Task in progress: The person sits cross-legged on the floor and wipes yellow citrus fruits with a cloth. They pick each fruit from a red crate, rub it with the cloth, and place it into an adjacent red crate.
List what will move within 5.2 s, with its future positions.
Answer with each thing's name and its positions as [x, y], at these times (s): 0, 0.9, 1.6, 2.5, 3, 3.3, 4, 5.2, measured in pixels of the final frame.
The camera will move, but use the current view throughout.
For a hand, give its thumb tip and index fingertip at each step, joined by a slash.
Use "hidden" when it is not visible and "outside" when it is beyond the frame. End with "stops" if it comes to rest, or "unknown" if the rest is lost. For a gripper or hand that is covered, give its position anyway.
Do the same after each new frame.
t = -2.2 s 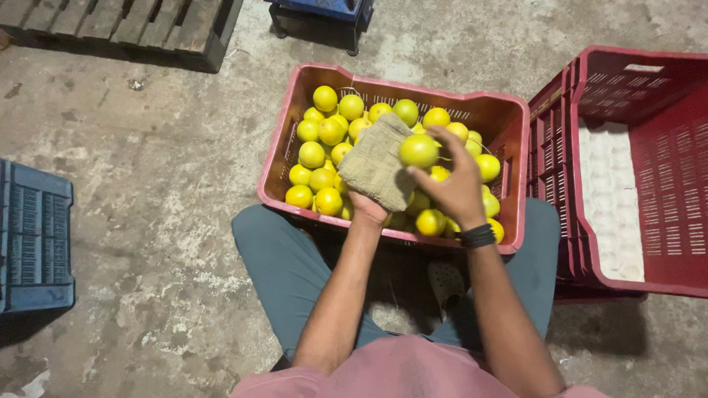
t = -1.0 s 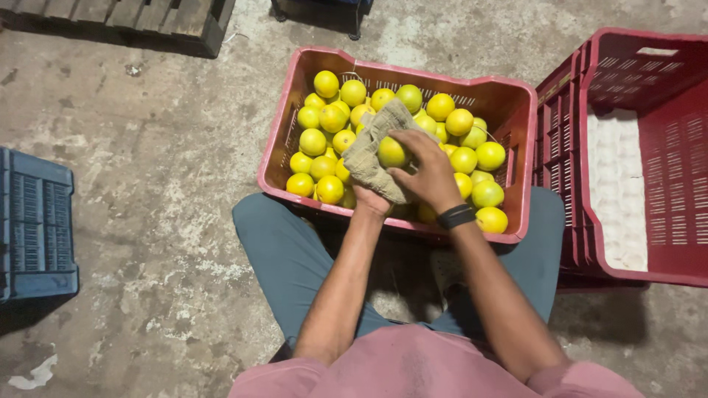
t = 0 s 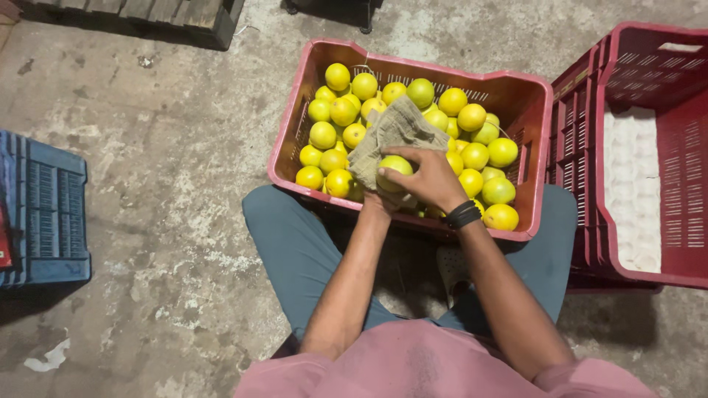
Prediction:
green-yellow citrus fruit: [394, 172] [400, 157] [396, 159] [397, 150] [412, 137] [400, 154] [402, 163] [399, 138]
left hand: [372, 151]/[396, 140] [372, 139]/[396, 129] [369, 139]/[402, 132] [375, 137]/[401, 130] [381, 142]/[401, 132] [372, 132]/[398, 119] [370, 127]/[391, 116] [367, 127]/[386, 115]
right hand: [383, 173]/[386, 150] [399, 157]/[409, 150] [401, 174]/[400, 141] [411, 163]/[407, 139] [406, 153]/[418, 121] [398, 166]/[404, 133] [393, 165]/[406, 151] [389, 150]/[404, 120]

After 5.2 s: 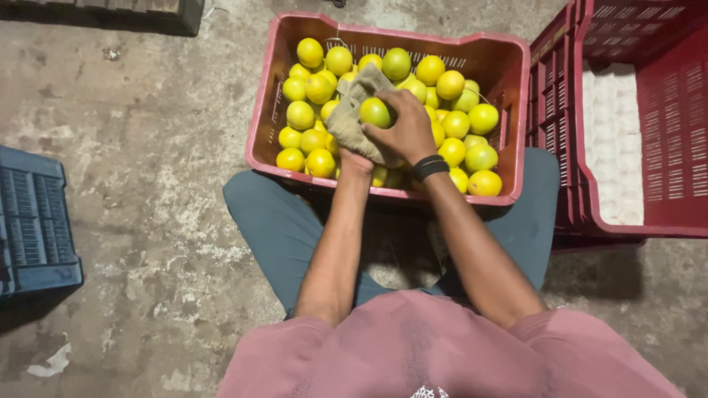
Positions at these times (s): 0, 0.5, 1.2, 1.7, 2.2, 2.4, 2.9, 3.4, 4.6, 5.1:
grey-beige cloth: [360, 114] [359, 110] [358, 118] [357, 115] [368, 116] [377, 122] [370, 114] stops
green-yellow citrus fruit: [375, 113] [375, 101] [377, 112] [380, 107] [400, 155] [481, 122] [602, 126] hidden hidden hidden
yellow citrus fruit: [435, 133] [435, 133] [435, 133] [435, 133] [435, 133] [435, 133] [435, 133] [427, 131] [383, 104] [379, 112]
right hand: [366, 125]/[379, 93] [370, 120]/[381, 86] [368, 118]/[380, 89] [372, 109]/[386, 88] [393, 162]/[384, 142] [473, 120]/[470, 106] [594, 116]/[598, 112] [419, 143]/[425, 118] [385, 128]/[394, 92] [384, 133]/[386, 95]

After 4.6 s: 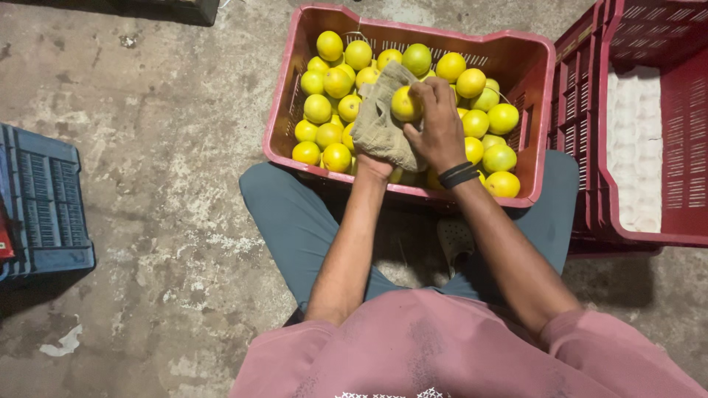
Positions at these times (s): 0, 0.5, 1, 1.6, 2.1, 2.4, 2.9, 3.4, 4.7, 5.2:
grey-beige cloth: [385, 117] [383, 117] [394, 113] [392, 115] [389, 117] [399, 117] [393, 118] [386, 122] [388, 114] [387, 112]
yellow citrus fruit: [406, 104] [402, 112] [401, 130] [397, 135] [409, 105] [407, 138] [410, 112] [399, 109] [386, 131] [385, 130]
left hand: [364, 106]/[388, 89] [362, 103]/[384, 84] [368, 106]/[392, 90] [363, 109]/[387, 91] [382, 115]/[399, 93] [373, 112]/[400, 98] [373, 113]/[395, 95] [365, 117]/[386, 97] [362, 114]/[379, 92] [358, 117]/[379, 98]
right hand: [403, 128]/[415, 91] [401, 134]/[406, 94] [395, 153]/[399, 111] [391, 150]/[401, 111] [396, 123]/[407, 98] [408, 155]/[407, 121] [404, 130]/[412, 103] [402, 129]/[405, 94] [393, 144]/[389, 107] [392, 140]/[395, 107]

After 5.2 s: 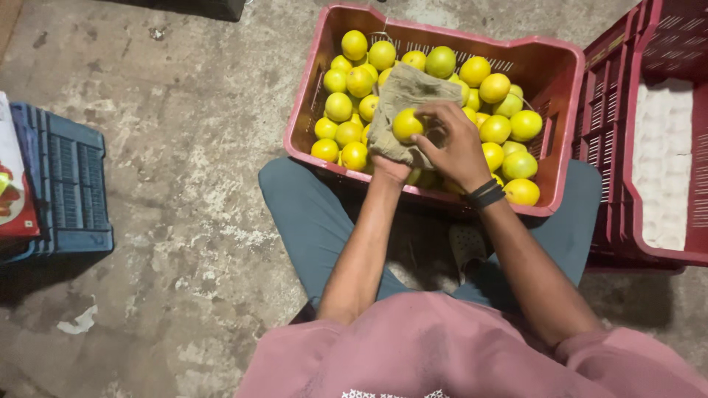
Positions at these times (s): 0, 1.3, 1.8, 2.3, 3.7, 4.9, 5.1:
grey-beige cloth: [407, 111] [404, 115] [412, 120] [413, 108] [418, 117] stops
yellow citrus fruit: [408, 125] [424, 113] [420, 113] [421, 131] [660, 128] hidden hidden
left hand: [378, 114]/[400, 96] [380, 113]/[401, 92] [387, 110]/[415, 97] [380, 113]/[404, 98] stops
right hand: [411, 137]/[417, 105] [416, 129]/[431, 90] [419, 134]/[426, 91] [417, 149]/[423, 111] [650, 131]/[671, 126] [483, 175]/[502, 142] [505, 175]/[508, 150]

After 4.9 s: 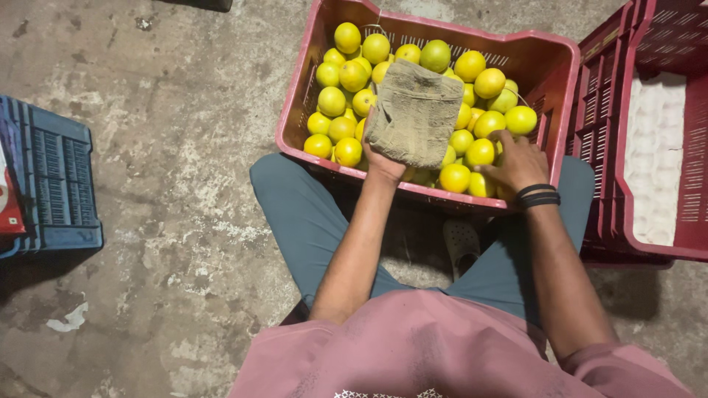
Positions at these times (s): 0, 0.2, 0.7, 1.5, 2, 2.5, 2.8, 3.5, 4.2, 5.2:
pale green-yellow citrus fruit: [509, 160] [511, 163] [490, 113] [413, 108] [407, 152] [414, 113] [413, 138] [413, 141] [404, 128] [408, 129]
left hand: [371, 111]/[398, 95] [372, 111]/[397, 94] [360, 108]/[398, 89] [372, 105]/[400, 87] [377, 102]/[409, 87] [388, 102]/[413, 93] [385, 101]/[413, 89] [389, 102]/[421, 94] [381, 107]/[405, 94] [377, 97]/[419, 94]
right hand: [480, 171]/[499, 137] [502, 171]/[504, 145] [493, 117]/[501, 98] [425, 114]/[433, 91] [412, 164]/[412, 129] [413, 134]/[421, 96] [412, 133]/[425, 113] [412, 147]/[427, 119] [416, 127]/[422, 99] [406, 141]/[412, 108]

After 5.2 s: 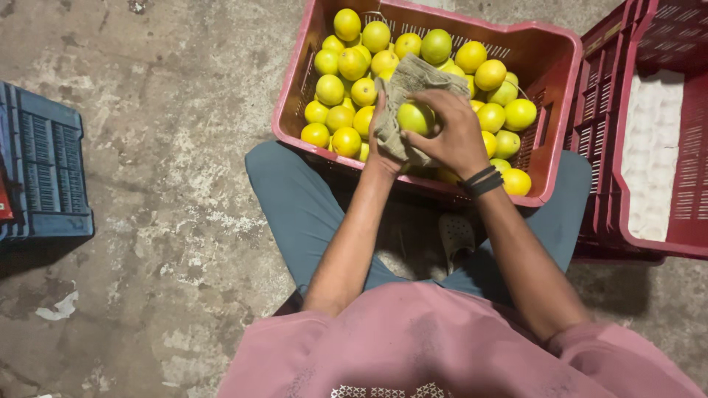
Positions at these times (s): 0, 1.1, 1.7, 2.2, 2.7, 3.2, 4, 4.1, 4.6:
pale green-yellow citrus fruit: [415, 117] [408, 99] [410, 101] [410, 132] [411, 107] [417, 106] [417, 107] [410, 101] [414, 116]
left hand: [377, 88]/[421, 86] [375, 95]/[406, 83] [377, 94]/[410, 83] [375, 100]/[408, 84] [379, 102]/[398, 88] [375, 101]/[400, 86] [376, 100]/[403, 87] [375, 101]/[400, 84] [384, 98]/[410, 85]
right hand: [407, 133]/[414, 99] [407, 121]/[417, 81] [421, 100]/[427, 85] [412, 141]/[412, 109] [402, 129]/[412, 87] [421, 104]/[429, 81] [432, 103]/[432, 86] [417, 118]/[426, 87] [414, 108]/[430, 100]

